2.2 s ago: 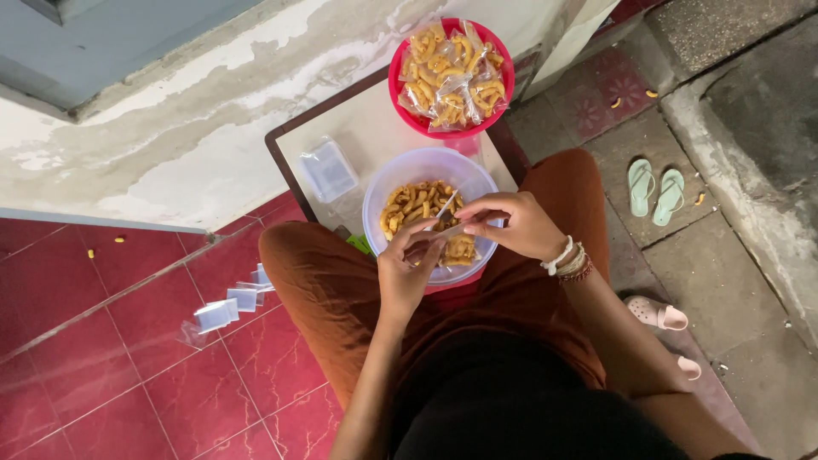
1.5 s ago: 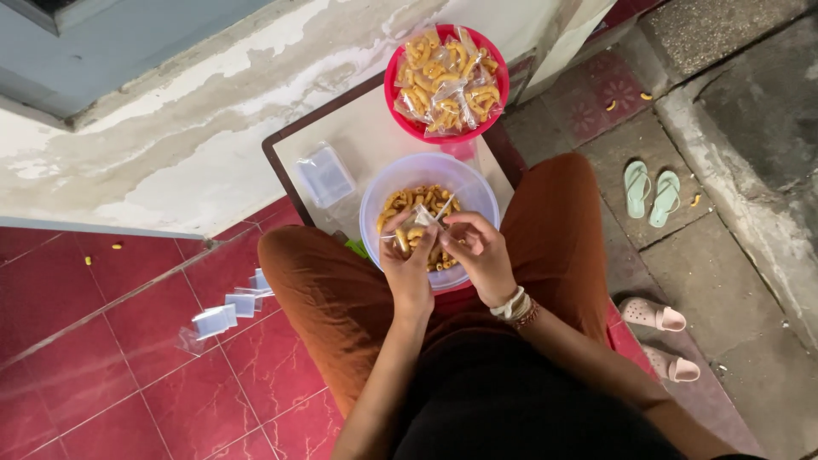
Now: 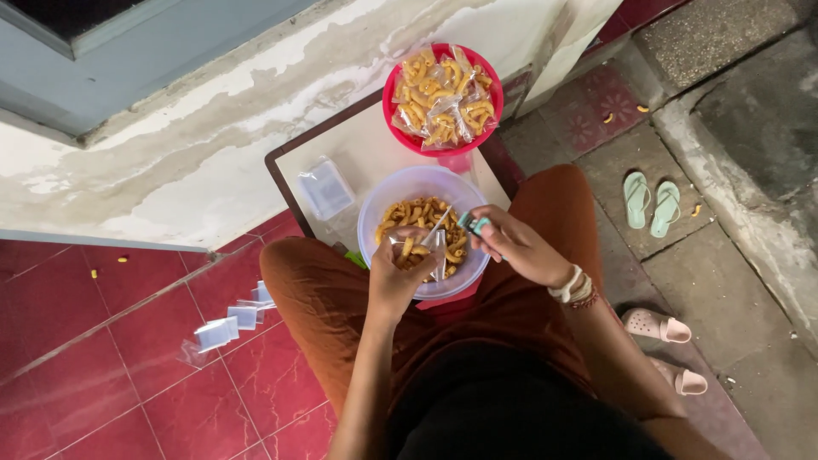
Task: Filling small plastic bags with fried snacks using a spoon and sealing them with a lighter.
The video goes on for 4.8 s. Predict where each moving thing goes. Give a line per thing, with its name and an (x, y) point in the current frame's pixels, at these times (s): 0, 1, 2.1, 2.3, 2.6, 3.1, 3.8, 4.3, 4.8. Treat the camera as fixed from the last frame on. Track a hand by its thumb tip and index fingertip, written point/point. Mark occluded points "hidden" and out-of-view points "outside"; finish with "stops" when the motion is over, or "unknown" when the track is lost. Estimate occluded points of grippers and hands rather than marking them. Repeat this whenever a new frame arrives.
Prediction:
small clear bag of fried snacks: (419, 252) (430, 250) (437, 217) (438, 218) (433, 216) (423, 220) (473, 243) (496, 178) hidden
teal and metal stapler: (474, 225) (471, 248) (462, 243) (460, 241) (463, 238) (504, 230) (517, 223) (525, 173) (505, 176)
left hand: (439, 256)/(424, 234) (450, 261)/(441, 233) (442, 245)/(422, 217) (441, 248)/(423, 221) (436, 243)/(415, 217) (412, 239)/(394, 198) (452, 244)/(453, 226) (385, 250)/(382, 235) (390, 250)/(389, 236)
right hand: (489, 228)/(471, 220) (461, 258)/(457, 242) (459, 246)/(453, 243) (457, 247)/(454, 244) (461, 237)/(454, 236) (507, 212)/(492, 225) (497, 237)/(505, 219) (505, 179)/(522, 172) (495, 178)/(510, 168)

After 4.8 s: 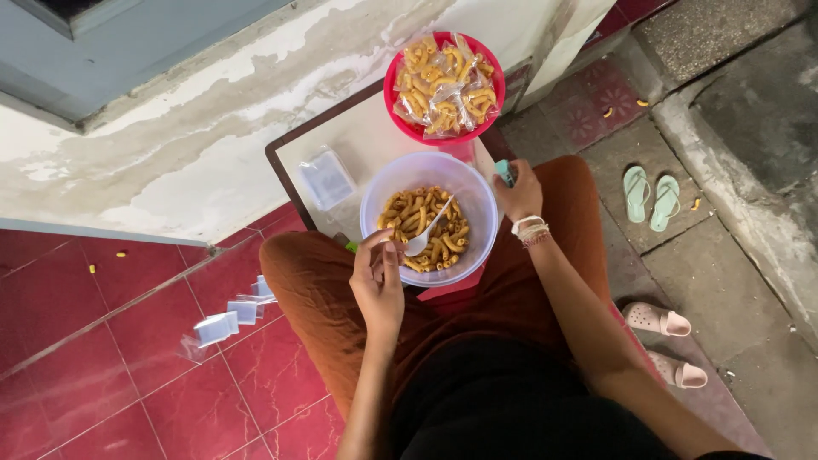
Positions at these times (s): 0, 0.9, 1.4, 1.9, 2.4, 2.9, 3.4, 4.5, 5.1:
teal and metal stapler: (505, 172) (439, 266) (336, 283) (345, 307) (348, 313) (353, 311) (357, 310) (368, 310) (375, 299)
left hand: (391, 246)/(389, 232) (367, 226)/(396, 225) (247, 256)/(268, 255) (269, 273)/(288, 271) (276, 277)/(293, 277) (285, 274)/(303, 274) (293, 274)/(310, 274) (304, 267)/(322, 268) (311, 252)/(331, 254)
right hand: (494, 175)/(510, 164) (451, 293)/(471, 284) (395, 312)/(383, 302) (375, 254)/(358, 240) (360, 257)/(365, 232) (356, 251)/(365, 228) (362, 239)/(369, 225) stops

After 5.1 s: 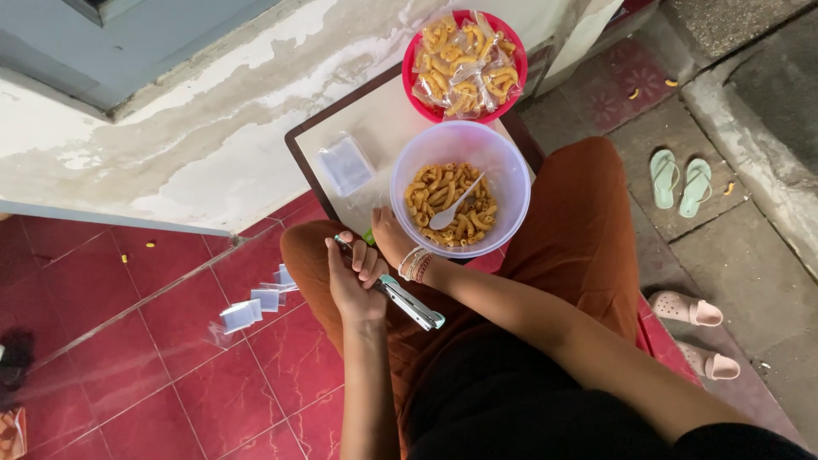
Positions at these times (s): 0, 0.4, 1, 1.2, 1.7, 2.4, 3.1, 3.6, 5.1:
teal and metal stapler: (392, 287) (390, 277) (467, 209) (526, 201) (561, 224) (558, 238) (547, 254) (542, 270) (595, 270)
strip of staples: hidden hidden (569, 158) (642, 138) (627, 162) (647, 180) (634, 203) (620, 213) (702, 199)
left hand: (328, 239)/(348, 241) (318, 235)/(336, 237) (383, 211)/(404, 198) (457, 228)/(416, 205) (532, 231)/(531, 216) (554, 249)/(536, 227) (547, 258)/(527, 237) (540, 275)/(522, 251) (592, 284)/(570, 246)
right hand: (384, 226)/(384, 220) (374, 262)/(373, 253) (598, 158)/(558, 152) (679, 137)/(625, 131) (658, 170)/(614, 154) (663, 207)/(636, 167) (644, 235)/(632, 187) (634, 238)/(619, 199) (724, 229)/(688, 192)

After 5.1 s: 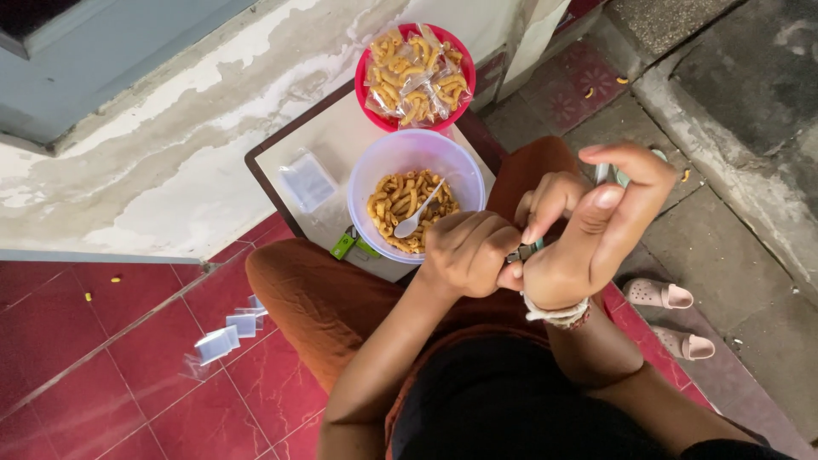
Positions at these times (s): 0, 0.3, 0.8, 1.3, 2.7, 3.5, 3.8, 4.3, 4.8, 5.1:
teal and metal stapler: (525, 250) (533, 232) (527, 235) (531, 221) (447, 209) (440, 213) (440, 221) (438, 219) (442, 219) (438, 205)
strip of staples: (601, 172) (604, 140) (602, 142) (584, 123) (607, 200) (517, 185) (491, 196) (482, 194) (467, 194) (444, 203)
left hand: (528, 265)/(509, 232) (535, 243)/(516, 221) (528, 241)/(512, 218) (534, 235)/(515, 217) (411, 172)/(445, 155) (417, 184)/(443, 182) (418, 180)/(441, 219) (430, 202)/(444, 218) (440, 218)/(434, 204) (444, 226)/(426, 211)
right hand: (617, 196)/(592, 168) (625, 155)/(596, 138) (618, 156)/(590, 142) (606, 129)/(573, 122) (614, 224)/(603, 190) (508, 194)/(517, 170) (479, 210)/(486, 181) (473, 212)/(476, 183) (475, 196)/(474, 169) (451, 208)/(453, 194)

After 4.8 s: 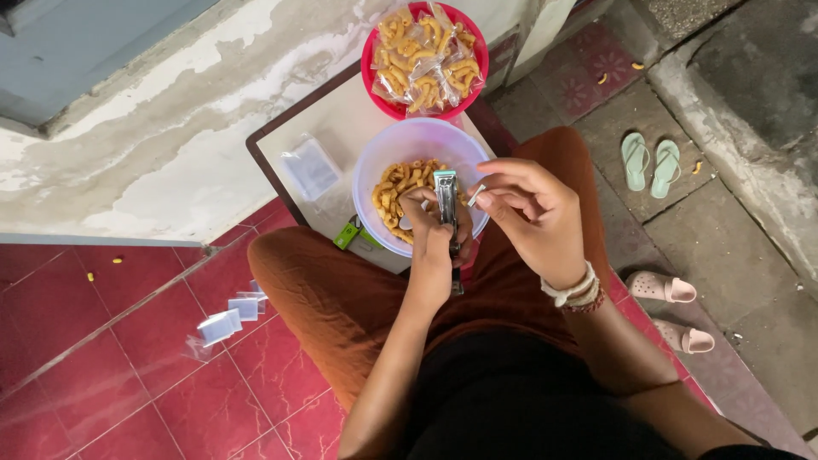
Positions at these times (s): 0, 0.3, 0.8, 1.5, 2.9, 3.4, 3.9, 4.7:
teal and metal stapler: (449, 220) (445, 204) (451, 207) (446, 237) (442, 225) (490, 204) (558, 153) (484, 147)
strip of staples: (476, 195) (451, 204) (456, 198) hidden hidden hidden hidden hidden
left hand: (447, 219)/(440, 203) (450, 226)/(431, 209) (466, 232)/(449, 208) (445, 216)/(457, 213) (438, 203)/(449, 191) (504, 220)/(490, 196) (519, 200)/(504, 174) (377, 246)/(368, 227)
right hand: (484, 198)/(484, 169) (459, 210)/(462, 195) (466, 197)/(472, 186) (467, 207)/(458, 193) (460, 284)/(446, 273) (510, 196)/(494, 174) (594, 123)/(571, 112) (472, 155)/(487, 148)

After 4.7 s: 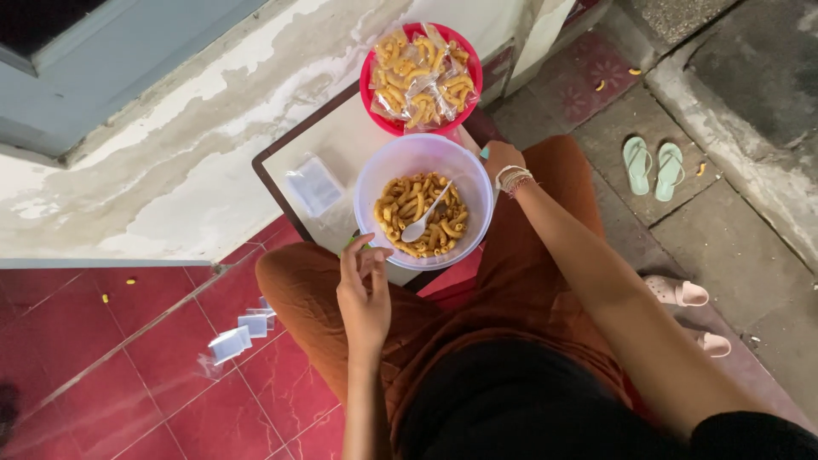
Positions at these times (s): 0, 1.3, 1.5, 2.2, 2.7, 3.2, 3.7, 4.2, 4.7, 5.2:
small clear bag of fried snacks: hidden (421, 191) (420, 190) (430, 191) (439, 194) (416, 186) (413, 190) (409, 187) (403, 198) (417, 181)
teal and metal stapler: (486, 153) (475, 236) (467, 235) (464, 233) (461, 229) (467, 224) (503, 159) (483, 168) (479, 166) (497, 198)
left hand: (379, 255)/(370, 236) (421, 219)/(414, 215) (420, 218)/(410, 216) (430, 221)/(420, 219) (435, 223)/(425, 218) (418, 218)/(408, 216) (410, 219)/(403, 218) (404, 214)/(395, 209) (411, 216)/(408, 196) (425, 210)/(406, 194)
right hand: (474, 161)/(488, 154) (470, 207)/(458, 203) (456, 215)/(443, 207) (452, 223)/(438, 204) (453, 217)/(440, 197) (464, 208)/(451, 197) (496, 133)/(499, 130) (472, 171)/(480, 160) (466, 169)/(474, 158) (497, 184)/(486, 160)

